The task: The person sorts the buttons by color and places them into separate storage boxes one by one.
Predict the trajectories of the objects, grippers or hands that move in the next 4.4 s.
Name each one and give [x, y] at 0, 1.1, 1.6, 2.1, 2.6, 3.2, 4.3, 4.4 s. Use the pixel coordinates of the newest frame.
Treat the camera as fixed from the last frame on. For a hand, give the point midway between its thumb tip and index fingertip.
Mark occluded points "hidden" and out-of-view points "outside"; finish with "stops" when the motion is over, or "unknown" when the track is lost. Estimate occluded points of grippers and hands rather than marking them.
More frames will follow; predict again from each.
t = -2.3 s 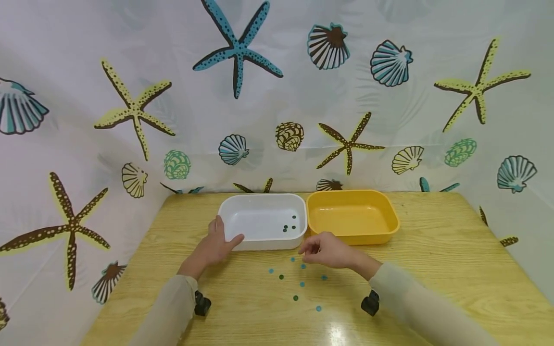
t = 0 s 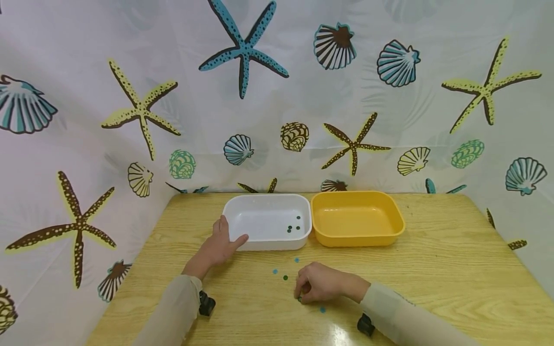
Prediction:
dark green button: [299, 299] [306, 281] [309, 261] [308, 245] [304, 228] [301, 216] [290, 204] [290, 205]
right hand: [282, 286] [290, 268] [293, 251] [291, 236] [287, 221] [284, 210] [275, 201] [275, 201]

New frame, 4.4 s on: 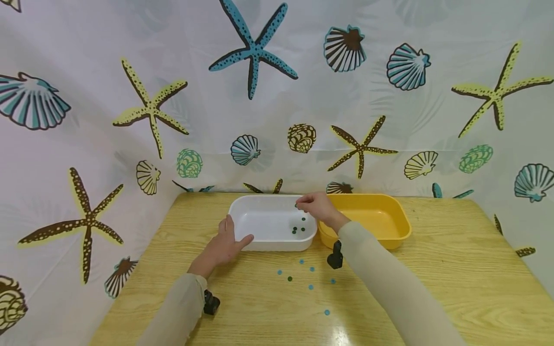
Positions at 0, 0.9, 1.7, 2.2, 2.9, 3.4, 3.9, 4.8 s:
dark green button: [296, 206] [294, 220] stops
right hand: [280, 201] [280, 199] [287, 211] [286, 230] [279, 262] [276, 267] stops

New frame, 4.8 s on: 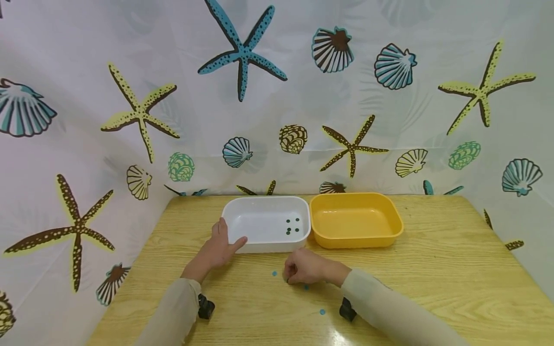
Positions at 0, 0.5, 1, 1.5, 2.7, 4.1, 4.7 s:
dark green button: [287, 281] [293, 272] [303, 254] [303, 233] [288, 213] [279, 232] [279, 232]
right hand: [273, 269] [279, 260] [286, 245] [286, 228] [273, 209] [265, 206] [277, 209]

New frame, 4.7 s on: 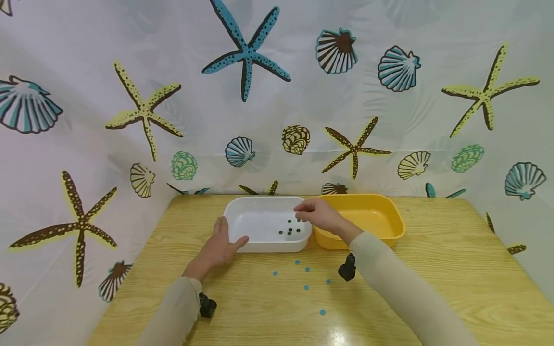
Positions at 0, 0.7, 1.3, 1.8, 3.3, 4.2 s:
left hand: [225, 221] [233, 213] [259, 229] [269, 254] [264, 263] [263, 265]
right hand: [279, 209] [312, 207] [346, 211] [362, 214] [369, 218] [369, 218]

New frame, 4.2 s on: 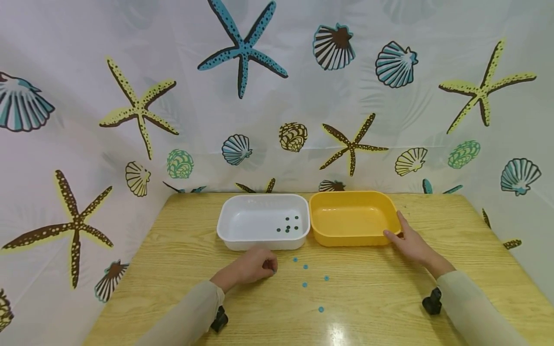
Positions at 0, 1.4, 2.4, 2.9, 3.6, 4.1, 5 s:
light blue button: [274, 272] [313, 221] [321, 212] [320, 209] [316, 220] stops
left hand: [261, 262] [296, 217] [305, 207] [304, 204] [303, 202] [303, 212] [295, 252]

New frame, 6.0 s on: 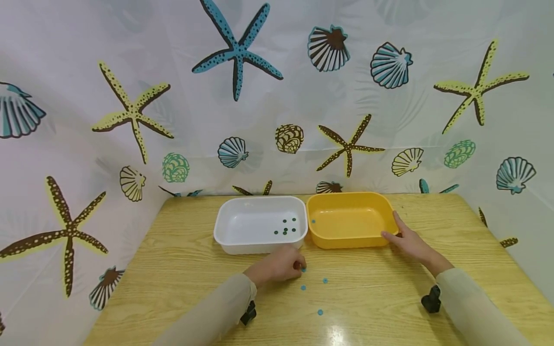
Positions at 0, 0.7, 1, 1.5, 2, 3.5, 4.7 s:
light blue button: [303, 269] [303, 270] [304, 271] [303, 271] [303, 271] [315, 233] [324, 218]
left hand: [287, 262] [288, 263] [288, 264] [287, 264] [285, 264] [297, 226] [305, 214]

